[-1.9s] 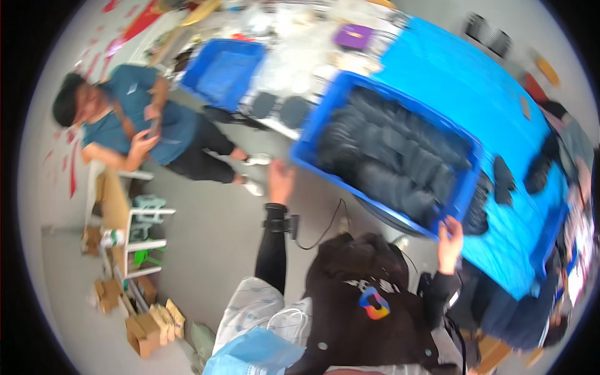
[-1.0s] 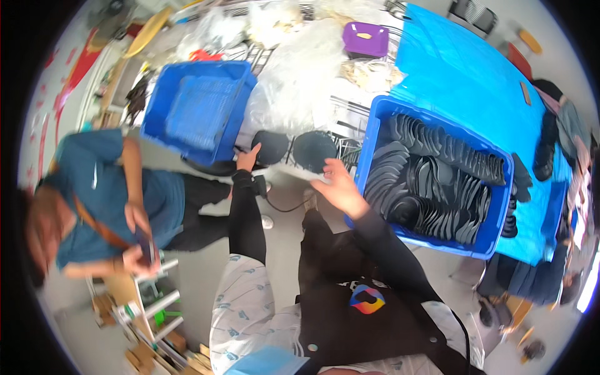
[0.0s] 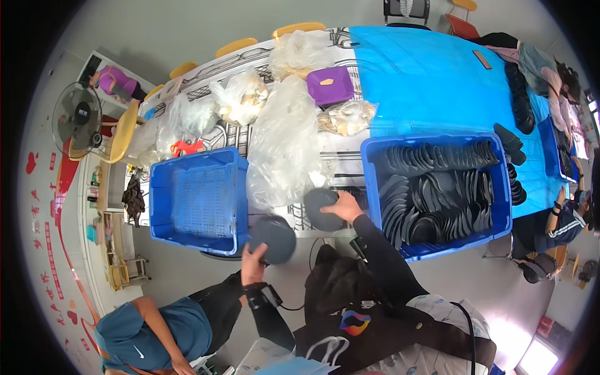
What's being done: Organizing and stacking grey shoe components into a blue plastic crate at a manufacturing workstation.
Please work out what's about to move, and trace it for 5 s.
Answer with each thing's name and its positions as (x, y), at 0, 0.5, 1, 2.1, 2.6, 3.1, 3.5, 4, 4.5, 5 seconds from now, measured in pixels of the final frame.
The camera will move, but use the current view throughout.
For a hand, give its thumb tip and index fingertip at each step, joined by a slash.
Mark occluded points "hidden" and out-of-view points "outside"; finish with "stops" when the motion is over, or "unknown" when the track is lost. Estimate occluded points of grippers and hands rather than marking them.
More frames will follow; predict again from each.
small stack of dark grey shoe pieces: (273, 239) (274, 128) (283, 109) (267, 110) stops
small stack of dark grey shoe pieces: (324, 208) (307, 146) (312, 118) (297, 117) stops
blue perforated plastic crate: (199, 202) (199, 202) hidden (250, 190) (260, 203) (275, 206) (281, 203) stops
left hand: (264, 240)/(259, 230) (267, 129)/(268, 127) (285, 115)/(280, 123) (309, 198)/(295, 186) (339, 213)/(331, 195) (351, 225)/(346, 202) (392, 232)/(394, 222) (488, 289)/(487, 287) (383, 237)/(403, 228) (390, 258)/(387, 245)
right hand: (320, 208)/(327, 194) (307, 147)/(312, 145) (310, 124)/(328, 124) (480, 331)/(499, 318) outside (432, 322)/(452, 310) (506, 336)/(524, 299) (505, 325)/(537, 290) (519, 291)/(516, 266) (441, 271)/(439, 263)

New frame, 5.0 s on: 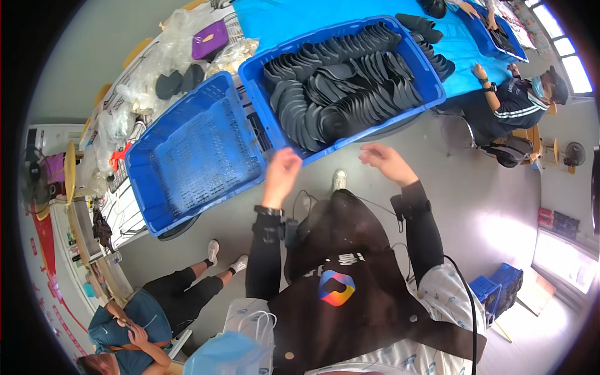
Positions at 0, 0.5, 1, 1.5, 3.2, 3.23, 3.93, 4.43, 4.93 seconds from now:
stack of curved grey shoe pieces: (333, 124) (333, 124) (333, 124) (332, 123) (352, 158) (358, 161) (326, 196) (277, 174) (268, 217)
left hand: (302, 161)/(295, 150) (332, 123)/(334, 94) (334, 123)/(340, 102) (329, 126)/(336, 111) (338, 172)/(322, 161) (342, 174)/(329, 166) (248, 140)/(309, 147) (243, 191)/(259, 156) (237, 207)/(250, 181)
right hand: (365, 155)/(361, 149) (383, 124)/(381, 120) (385, 116)/(381, 112) (381, 112)/(378, 109) (374, 181)/(354, 122) (375, 187)/(357, 122) (353, 194)/(336, 186) (346, 169)/(329, 132) (303, 213)/(294, 209)

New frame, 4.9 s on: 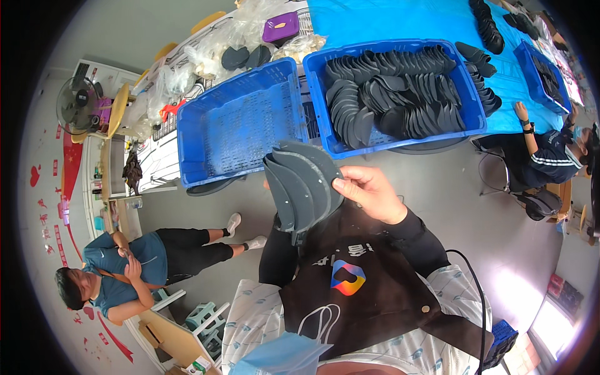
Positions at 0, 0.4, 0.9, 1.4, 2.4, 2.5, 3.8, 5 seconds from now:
stack of curved grey shoe pieces: (302, 186) (317, 182) (325, 161) (299, 151) (299, 157) (305, 154) (330, 138) (324, 155)
single flat grey shoe piece: hidden hidden hidden hidden (358, 127) (357, 128) (352, 122) (345, 150)
left hand: (276, 173)/(295, 154) (262, 176)/(276, 153) (289, 156)/(312, 129) (282, 166)/(278, 134) (286, 152)/(289, 141) (292, 149)/(296, 138) (318, 121)/(314, 106) (316, 132)/(324, 127)
right hand: (335, 183)/(328, 177) (351, 186)/(340, 166) (347, 170)/(343, 147) (390, 122)/(394, 116) (351, 108)/(356, 107) (350, 107)/(355, 107) (381, 110)/(380, 101) (330, 77)/(335, 92)

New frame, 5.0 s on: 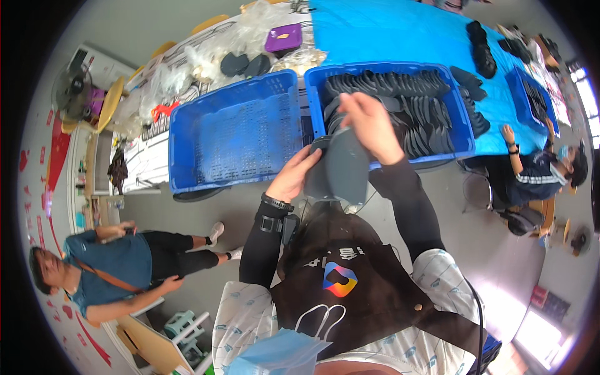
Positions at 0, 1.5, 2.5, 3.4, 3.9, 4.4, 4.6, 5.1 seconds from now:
stack of curved grey shoe pieces: (323, 171) (286, 101) (277, 101) stops
thick stack of curved grey shoe pieces: (341, 124) (341, 124) (341, 124) (354, 133) (346, 130) (337, 100) (326, 97) (306, 98)
left hand: (316, 147)/(323, 143) (293, 100)/(283, 97) (342, 111)/(329, 96) (357, 139)/(332, 127) (319, 129)/(327, 135) (293, 128)/(316, 125) (289, 127)/(314, 125) (276, 121)/(305, 117)
right hand: (338, 95)/(340, 110) (364, 141)/(364, 142) (343, 147)/(360, 146) (355, 155)/(353, 148) (377, 140)/(372, 134) (369, 90)/(356, 87) (357, 93)/(351, 82) (332, 106)/(342, 73)

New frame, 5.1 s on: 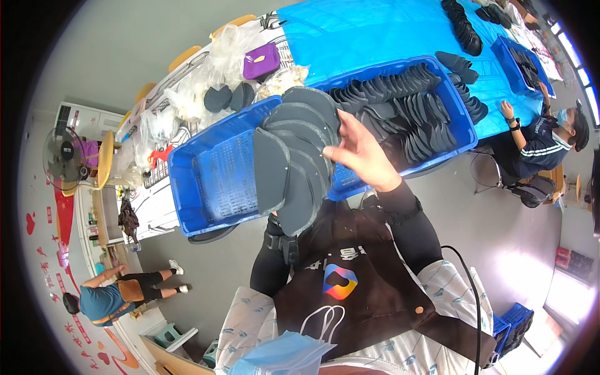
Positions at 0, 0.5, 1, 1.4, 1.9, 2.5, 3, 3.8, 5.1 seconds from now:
thick stack of curved grey shoe pieces: (294, 159) (287, 153) (271, 143) (263, 152) (224, 171) (234, 152) (240, 143) (246, 141) (244, 140)
left hand: (271, 165)/(299, 152) (253, 165)/(282, 148) (257, 165)/(277, 144) (229, 167)/(248, 151) (231, 161)/(209, 171) (237, 150)/(234, 155) (240, 148)/(237, 142) (265, 161)/(244, 139) (240, 151)/(236, 144)
right hand: (324, 151)/(327, 107) (317, 168)/(329, 106) (313, 178)/(317, 138) (324, 155)/(327, 129) (294, 163)/(294, 154) (248, 168)/(252, 142) (259, 161)/(263, 142) (273, 136)/(278, 125) (281, 123)/(278, 109)

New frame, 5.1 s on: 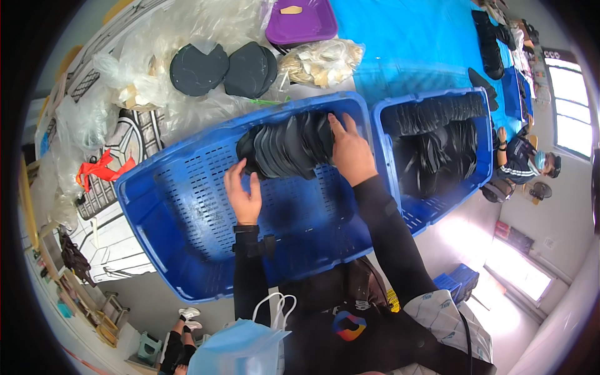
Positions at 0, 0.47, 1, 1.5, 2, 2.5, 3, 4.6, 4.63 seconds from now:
left hand: (255, 172)/(245, 159) (243, 177)/(239, 170) (245, 179)/(241, 173) (246, 178)/(242, 172) (247, 178)/(242, 171) (247, 175)/(242, 167) (248, 173)/(243, 167) (248, 171)/(242, 161) (247, 170)/(242, 160)
right hand: (340, 138)/(335, 112) (341, 131)/(334, 113) (331, 136)/(320, 122) (320, 138)/(305, 123) (314, 139)/(304, 128) (300, 147)/(291, 133) (290, 147)/(295, 130) (266, 170)/(273, 129) (265, 171)/(271, 129)

